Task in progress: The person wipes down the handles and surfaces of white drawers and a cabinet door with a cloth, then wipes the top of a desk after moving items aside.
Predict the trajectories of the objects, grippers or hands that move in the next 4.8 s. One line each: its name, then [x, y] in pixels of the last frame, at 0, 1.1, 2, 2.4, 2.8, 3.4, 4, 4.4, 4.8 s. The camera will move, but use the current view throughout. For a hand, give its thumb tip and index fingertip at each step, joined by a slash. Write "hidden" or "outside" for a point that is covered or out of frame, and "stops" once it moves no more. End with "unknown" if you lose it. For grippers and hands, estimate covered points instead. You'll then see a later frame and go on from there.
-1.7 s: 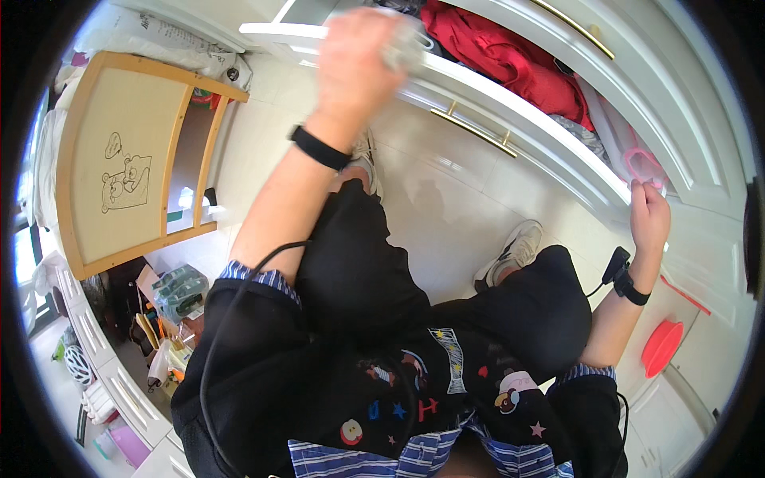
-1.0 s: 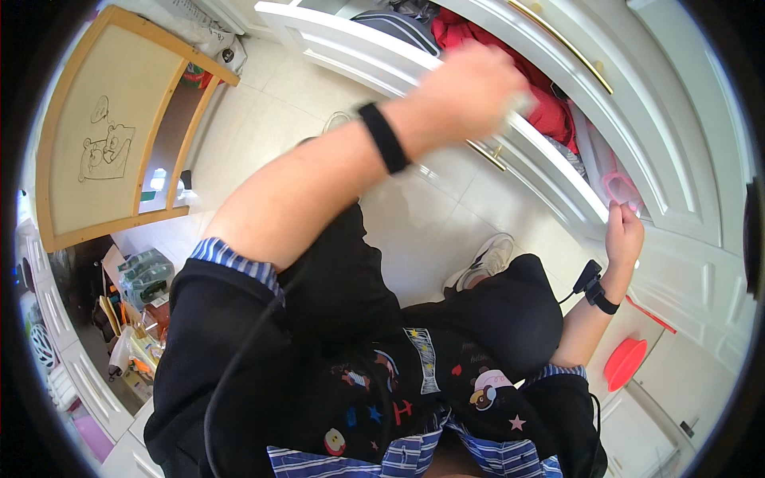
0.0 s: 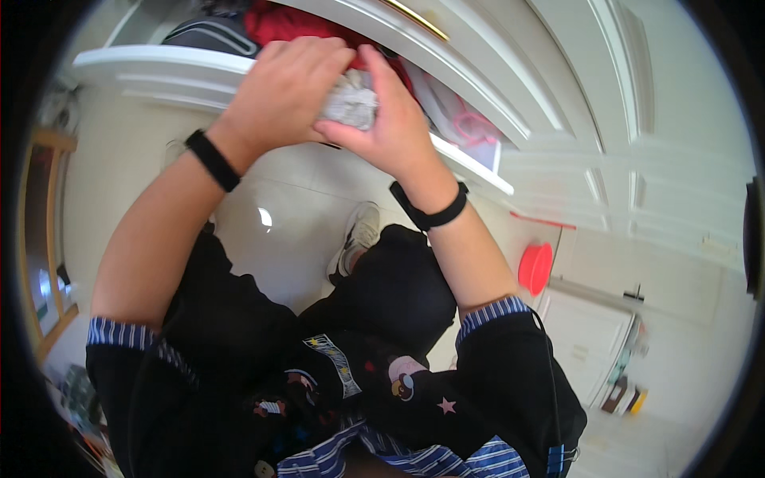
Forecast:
light gray cloth: [350, 100] [448, 136] [508, 173] [446, 147] [432, 141] [417, 140] [408, 146] [394, 138] [344, 115]
white drawer with gold handle, containing clothes: [311, 114] [311, 114] [311, 114] [309, 120] [313, 104] [332, 84] [322, 78] [321, 70] [321, 70]
white drawer with gold handle, containing appliances: hidden hidden hidden hidden hidden hidden [303, 117] [298, 107] [285, 107]
left hand: [337, 105]/[349, 51] [348, 99]/[317, 87] [342, 81]/[332, 73] [332, 91]/[338, 70] [322, 112]/[325, 103] [314, 111]/[331, 89] [306, 112]/[323, 96] [297, 141]/[301, 136] [299, 131]/[302, 114]
right hand: [321, 129]/[367, 44] [428, 137]/[449, 118] [496, 163]/[508, 158] [431, 154]/[450, 135] [416, 145]/[436, 124] [453, 132]/[435, 123] [443, 127]/[425, 118] [417, 119]/[403, 115] [351, 122]/[342, 109]

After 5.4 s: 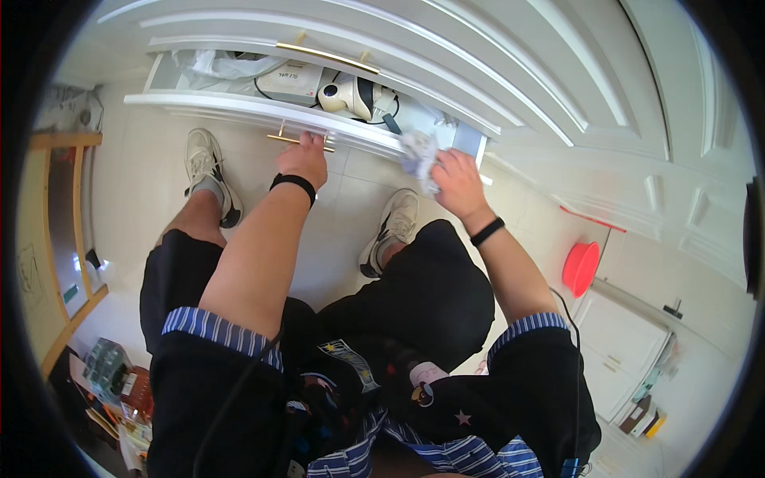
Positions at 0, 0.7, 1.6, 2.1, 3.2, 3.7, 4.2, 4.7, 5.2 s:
light gray cloth: [421, 158] [294, 124] [431, 166] [253, 102] [189, 97] [273, 110] [245, 102] [239, 85] [195, 90]
left hand: [314, 159]/[311, 139] [315, 158]/[312, 149] [284, 70]/[271, 69] [249, 111]/[258, 81] [195, 99]/[182, 85] [276, 117]/[267, 95] [251, 114]/[241, 95] [239, 75]/[222, 68] [218, 90]/[196, 78]
right hand: [440, 177]/[434, 167] [306, 134]/[296, 115] [425, 177]/[430, 148] [253, 112]/[270, 105] [328, 130]/[324, 128] [324, 133]/[323, 133] [330, 135]/[328, 133] [332, 134]/[331, 134] [338, 133]/[334, 129]

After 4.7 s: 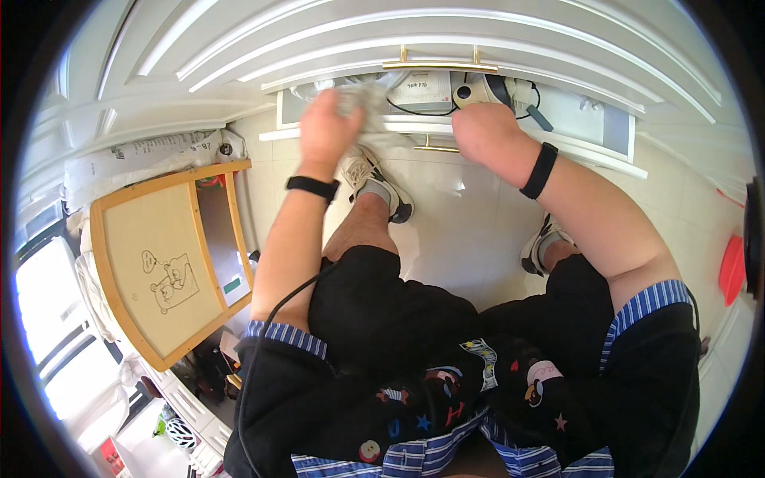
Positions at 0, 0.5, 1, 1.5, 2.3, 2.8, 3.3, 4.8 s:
light gray cloth: [365, 110] [326, 122] [395, 105] [411, 119] [321, 118] [366, 115] [385, 121] [270, 135]
left hand: [361, 102]/[342, 99] [348, 117]/[323, 111] [412, 141]/[416, 119] [412, 134]/[412, 113] [340, 121]/[322, 115] [374, 122]/[357, 107] [397, 133]/[382, 118] [285, 133]/[274, 138]
right hand: [473, 137]/[472, 137] [479, 135]/[475, 131] [480, 129]/[477, 126] [482, 130]/[479, 127] [484, 130]/[489, 124] [487, 131]/[492, 125] [481, 131]/[482, 124] [479, 126]/[482, 122]

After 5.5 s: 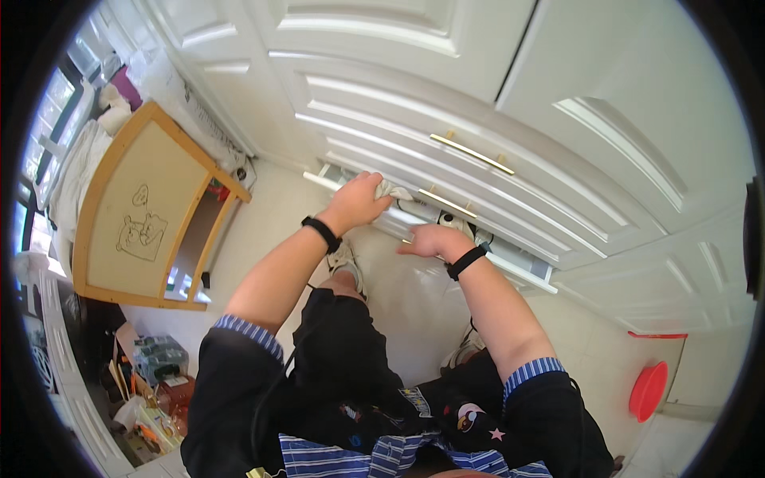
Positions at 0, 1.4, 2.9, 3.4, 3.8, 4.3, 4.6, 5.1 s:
light gray cloth: [388, 191] hidden [681, 441] hidden hidden hidden [670, 436] [679, 450]
left hand: [389, 195]/[379, 183] [548, 131]/[527, 82] [620, 442]/[653, 442] [619, 441]/[654, 446] [598, 452]/[639, 439] unknown

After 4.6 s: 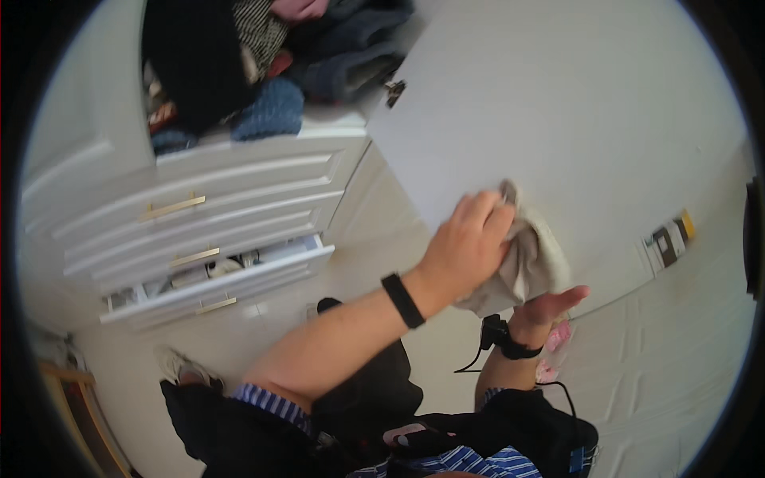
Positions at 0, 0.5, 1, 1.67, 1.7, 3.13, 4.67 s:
light gray cloth: [526, 257] [544, 258] [400, 157] [414, 187] [431, 198] hidden [241, 265]
white drawer with gold handle, containing appliances: [215, 290] [215, 290] [215, 290] [215, 290] [215, 290] [215, 290] [247, 281]
white cabinet door: [562, 131] [527, 134] [539, 136] [537, 126] [538, 127] [303, 51] [281, 41]
left hand: [505, 231]/[512, 207] [542, 301]/[562, 255] [402, 162]/[397, 145] [429, 207]/[430, 185] [440, 222]/[442, 198] [197, 302]/[194, 293] [222, 262]/[226, 255]
right hand: [586, 291]/[555, 234] [582, 299]/[564, 248] [578, 312]/[568, 255] [585, 301]/[572, 248] [587, 303]/[573, 249] [202, 224]/[201, 172] [257, 269]/[257, 275]

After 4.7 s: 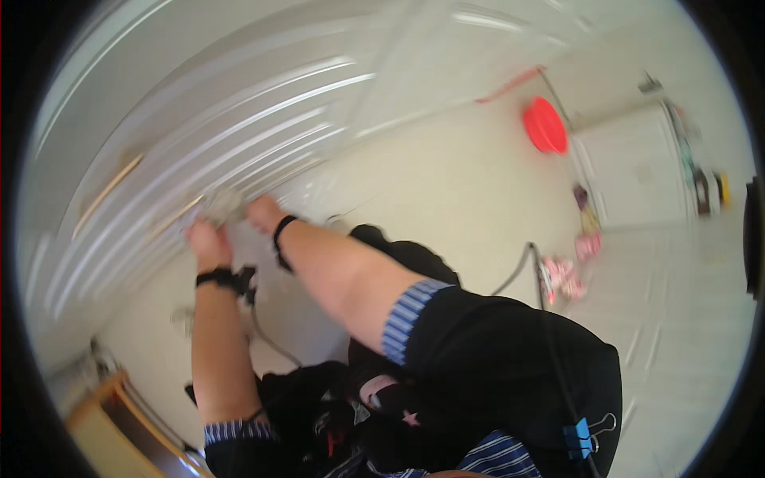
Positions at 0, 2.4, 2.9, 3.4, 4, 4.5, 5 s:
light gray cloth: [222, 206] [297, 159] [260, 168] [269, 157] [279, 159] [233, 239] [182, 367]
white drawer with gold handle, containing appliances: [233, 225] [180, 237] stops
gray plastic stool: hidden hidden hidden [328, 462] [361, 454] [374, 434] [394, 472]
left hand: [199, 211]/[201, 200] [191, 250]/[184, 250] [113, 436]/[131, 438] [338, 463]/[318, 461] [381, 459]/[350, 468] [386, 457]/[355, 465] [396, 465]/[393, 463]
right hand: [243, 205]/[244, 211] [294, 138]/[293, 144] [255, 171]/[259, 160] [279, 138]/[275, 137] [282, 139]/[272, 144] [217, 229]/[219, 242] [164, 368]/[181, 378]

